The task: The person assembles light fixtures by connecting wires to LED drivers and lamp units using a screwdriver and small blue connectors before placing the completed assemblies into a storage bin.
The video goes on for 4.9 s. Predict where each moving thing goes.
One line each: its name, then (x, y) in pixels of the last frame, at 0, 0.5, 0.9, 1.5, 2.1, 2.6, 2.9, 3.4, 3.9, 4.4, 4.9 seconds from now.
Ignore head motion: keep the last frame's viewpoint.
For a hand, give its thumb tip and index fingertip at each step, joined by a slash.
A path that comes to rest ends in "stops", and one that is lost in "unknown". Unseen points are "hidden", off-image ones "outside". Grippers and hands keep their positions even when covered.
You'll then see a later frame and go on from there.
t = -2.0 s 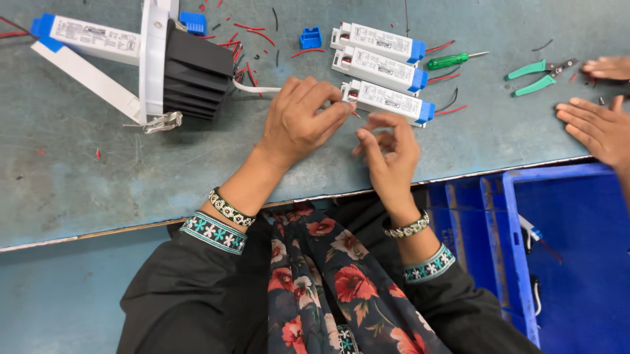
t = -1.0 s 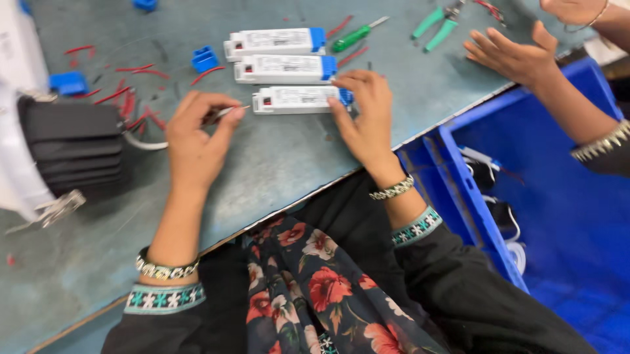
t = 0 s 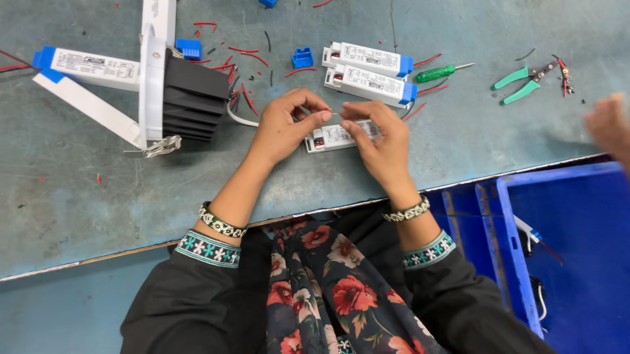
green screwdriver: (441, 72) (441, 72) (441, 72) (441, 72) (443, 67) (436, 79) (366, 117) (356, 119) (342, 125) (344, 126) (348, 124)
left hand: (328, 117)/(324, 113) (327, 117)/(326, 110) (304, 125)/(302, 123) (308, 140)/(304, 135) (307, 139)/(304, 133) (308, 141)/(305, 134) (310, 143)/(305, 137) stops
right hand: (346, 124)/(349, 108) (337, 115)/(342, 115) (337, 150)/(337, 120) (343, 151)/(340, 125) (440, 81)/(432, 63) (439, 84)/(451, 64) (381, 117)/(401, 88) (366, 119)/(381, 93) (344, 127)/(355, 102) (350, 127)/(363, 105) (353, 128)/(366, 106)

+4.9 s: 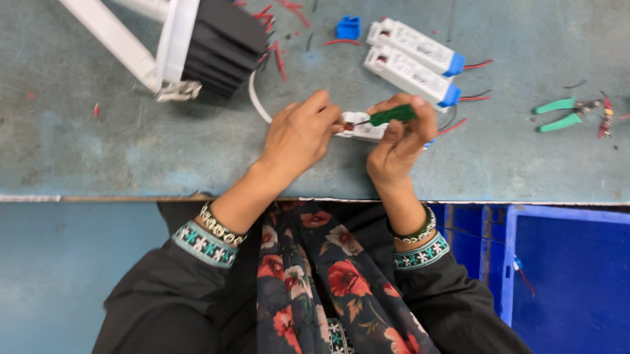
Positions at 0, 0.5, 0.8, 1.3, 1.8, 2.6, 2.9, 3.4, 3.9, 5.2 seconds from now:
green screwdriver: (387, 117) (394, 112) (394, 110) (394, 114) (424, 106) (406, 113) (404, 115) (400, 113) (404, 119) (385, 139)
left hand: (342, 128)/(337, 123) (339, 129)/(341, 121) (340, 125)/(341, 117) (342, 127)/(343, 120) (342, 125)/(344, 120) (338, 147)/(340, 141) (332, 147)/(336, 143) (332, 144)/(331, 136) (334, 141)/(332, 130) (343, 140)/(336, 131)
right hand: (392, 122)/(416, 102) (387, 116)/(409, 97) (394, 114)/(416, 92) (400, 117)/(424, 94) (439, 107)/(467, 84) (422, 93)/(432, 65) (419, 93)/(428, 64) (417, 93)/(425, 64) (425, 110)/(446, 81) (393, 142)/(413, 127)

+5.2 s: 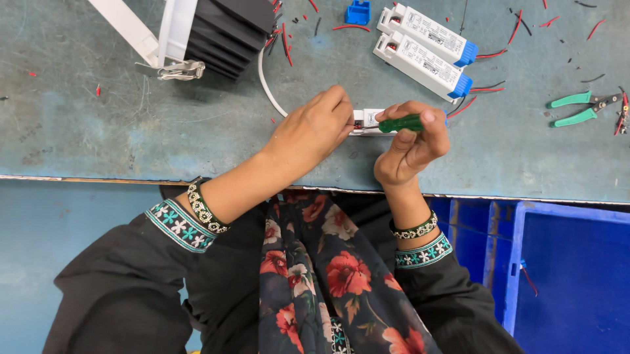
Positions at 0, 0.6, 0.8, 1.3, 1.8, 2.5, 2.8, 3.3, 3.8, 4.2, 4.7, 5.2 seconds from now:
green screwdriver: (396, 125) (398, 126) (395, 127) (395, 127) (393, 128) (394, 128) (393, 128) (480, 81) (519, 90) (521, 116) stops
small blue terminal cap: (357, 13) (357, 13) (357, 13) (357, 13) (357, 13) (357, 13) (357, 13) (357, 13) (383, 44) (404, 69) (369, 146) (340, 132)
left hand: (351, 129)/(343, 119) (352, 128)/(343, 119) (351, 128)/(344, 118) (346, 127)/(340, 118) (342, 131)/(344, 124) (342, 133)/(346, 126) (340, 128)/(353, 113) (335, 138)/(334, 119) (381, 46)/(385, 20) (399, 95)/(410, 48) (357, 170)/(359, 129) (314, 136)/(312, 131)
right hand: (403, 131)/(426, 114) (409, 132)/(432, 118) (405, 132)/(426, 119) (403, 133)/(425, 120) (400, 134)/(420, 121) (402, 133)/(420, 121) (402, 134)/(420, 123) (503, 86)/(546, 67) (498, 98)/(524, 78) (492, 116)/(505, 103) (363, 159)/(371, 127) (343, 147)/(338, 118)

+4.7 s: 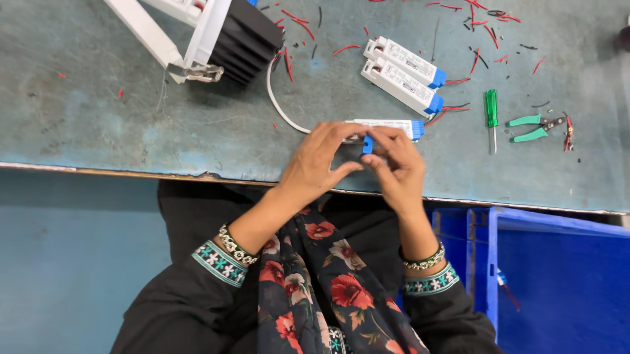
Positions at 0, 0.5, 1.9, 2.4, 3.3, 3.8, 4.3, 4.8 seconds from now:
white LED driver with blue end: (384, 130) (384, 130) (374, 142) (375, 142) (383, 144) (386, 136) (378, 134) (384, 130)
small blue terminal cap: (367, 145) (339, 132) (350, 135) (346, 132) (344, 144) (355, 136) (347, 136) (344, 132)
left hand: (357, 165)/(359, 126) (319, 139)/(317, 133) (344, 151)/(351, 124) (340, 148)/(345, 122) (331, 143)/(341, 127) (328, 148)/(332, 130) (332, 139)/(327, 133) (328, 139)/(326, 130)
right hand: (362, 158)/(369, 130) (344, 148)/(341, 122) (358, 152)/(373, 120) (358, 151)/(374, 122) (360, 153)/(375, 128) (365, 149)/(361, 129) (375, 142)/(368, 131) (377, 71)/(362, 98)

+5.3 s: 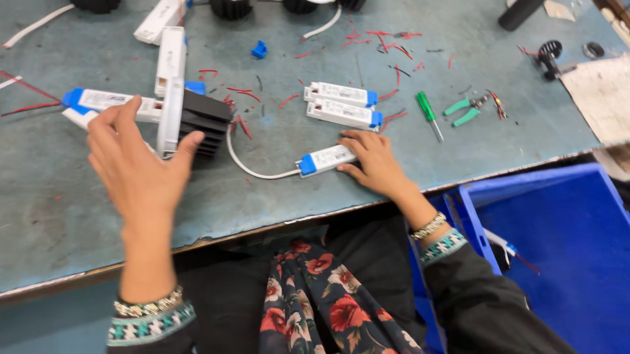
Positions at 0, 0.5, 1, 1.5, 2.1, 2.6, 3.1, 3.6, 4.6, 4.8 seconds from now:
white downlight with black heat sink and cable: (193, 120) (186, 121) (416, 217) (413, 255) (418, 260) (427, 271) (465, 274) (423, 259) (456, 276) (459, 271)
white LED driver with blue end: (335, 156) (340, 172) (476, 174) (466, 262) (380, 202) (352, 214) (445, 215) (459, 224) (489, 266) (497, 273)
small blue terminal cap: (307, 165) (315, 148) hidden hidden hidden (353, 202) (451, 209) hidden hidden hidden
left hand: (198, 137)/(150, 115) (186, 128)/(161, 119) (414, 258)/(444, 247) (439, 273)/(468, 274) (437, 262)/(464, 256) (446, 265)/(473, 275) (453, 277)/(492, 227) (429, 237)/(422, 221) (466, 254)/(469, 231) (468, 244)/(465, 227)
right hand: (337, 171)/(337, 142) (357, 173)/(350, 152) (432, 221)/(390, 205) (460, 275)/(412, 259) (473, 295)/(428, 268) (463, 287)/(421, 262) (464, 279)/(427, 252) (476, 273)/(440, 253) (509, 302)/(478, 293) (477, 295)/(457, 286)

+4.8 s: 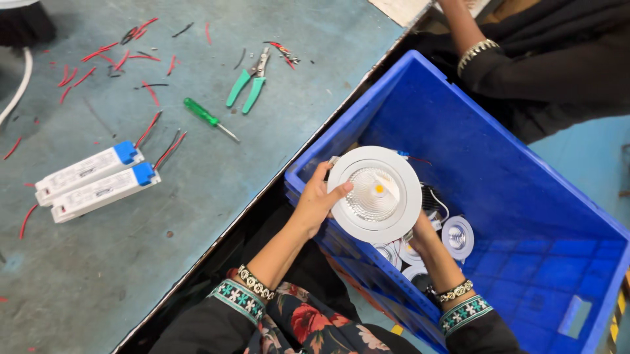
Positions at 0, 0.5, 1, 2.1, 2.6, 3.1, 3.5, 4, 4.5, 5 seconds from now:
white downlight with black heat sink and cable: (375, 195) (391, 191) (415, 202) (450, 248) (467, 248) (472, 243) (467, 238) (462, 235) hidden hidden
white LED driver with blue end: (410, 167) (433, 174) (458, 182) (493, 237) (516, 256) (516, 251) (492, 234) hidden hidden hidden
small blue terminal cap: hidden hidden (468, 170) (502, 225) (529, 248) (525, 242) hidden hidden hidden hidden
left hand: (351, 187)/(345, 165) (360, 185)/(361, 171) (343, 207)/(338, 195) (347, 207)/(337, 202) (358, 206)/(348, 202) (359, 203)/(349, 199) (359, 202)/(349, 198) (348, 211)/(336, 205) (357, 201)/(349, 199) (286, 317)/(282, 284)
right hand: (406, 196)/(390, 196) (441, 215)/(390, 191) (420, 229)/(433, 202) (443, 255)/(474, 245) (460, 254)/(495, 259) (471, 251)/(499, 253) (462, 246)/(491, 243) (453, 233)/(475, 237) (417, 197)/(424, 191) (334, 149)/(332, 140)

